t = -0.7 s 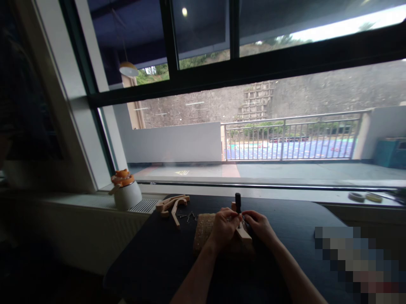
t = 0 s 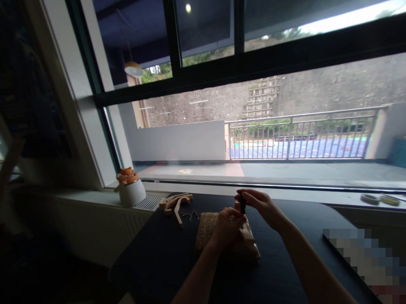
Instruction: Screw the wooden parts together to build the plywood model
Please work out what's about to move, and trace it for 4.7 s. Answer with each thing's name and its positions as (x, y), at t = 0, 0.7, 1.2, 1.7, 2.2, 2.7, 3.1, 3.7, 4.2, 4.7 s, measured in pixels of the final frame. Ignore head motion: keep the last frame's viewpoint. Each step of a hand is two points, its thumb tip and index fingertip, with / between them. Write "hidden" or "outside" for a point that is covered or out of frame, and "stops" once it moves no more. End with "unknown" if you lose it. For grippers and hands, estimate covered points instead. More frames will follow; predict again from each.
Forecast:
black-handled screwdriver: (243, 204) (239, 207) (244, 206) (242, 206) (244, 206) (244, 207) (245, 218) (246, 227) stops
light plywood piece: (246, 231) (246, 232) (245, 231) (245, 230) (246, 231) (246, 230) (247, 246) (246, 259) stops
bubble-wrapped pack of wooden parts: (222, 236) (222, 236) (222, 236) (222, 236) (222, 236) (222, 236) (222, 248) (220, 259) stops
left hand: (244, 217)/(243, 217) (243, 215)/(244, 218) (244, 217)/(249, 220) (243, 217)/(248, 220) (243, 218)/(248, 220) (243, 219)/(249, 221) (246, 229)/(250, 235) (249, 240)/(253, 247) stops
right hand: (244, 192)/(236, 191) (233, 194)/(233, 197) (244, 197)/(237, 192) (241, 198)/(236, 192) (245, 198)/(238, 192) (243, 199)/(241, 195) (244, 209)/(241, 206) (243, 217)/(244, 216) (244, 217)/(239, 211) (246, 216)/(237, 211)

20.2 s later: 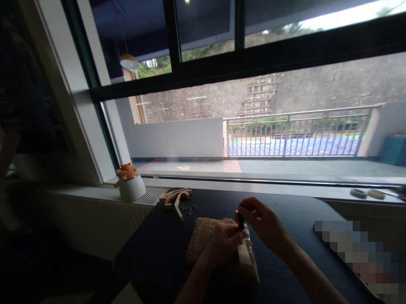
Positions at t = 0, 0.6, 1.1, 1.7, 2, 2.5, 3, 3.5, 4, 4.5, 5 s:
right hand: (240, 208)/(239, 207) (241, 208)/(242, 209) (240, 211)/(235, 210) (239, 212)/(242, 213) (238, 212)/(236, 215) (236, 213)/(236, 211) (239, 211)/(239, 218) (237, 211)/(238, 216) (237, 207)/(240, 216) (236, 213)/(242, 220) (238, 206)/(241, 213)

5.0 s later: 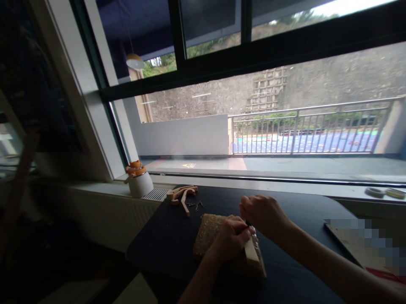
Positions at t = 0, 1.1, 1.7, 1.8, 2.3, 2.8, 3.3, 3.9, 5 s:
left hand: (252, 230)/(252, 241) (251, 232)/(252, 243) (250, 229)/(252, 232) (250, 228)/(252, 232) (251, 229)/(250, 239) (252, 229)/(253, 238) (252, 229)/(253, 239) (252, 228)/(251, 240) (251, 229)/(250, 242)
right hand: (244, 203)/(248, 211) (239, 211)/(247, 216) (240, 202)/(244, 208) (240, 209)/(242, 210) (241, 213)/(248, 216) (246, 212)/(246, 217) (242, 209)/(247, 212) (246, 208)/(245, 214) (240, 201)/(245, 209)

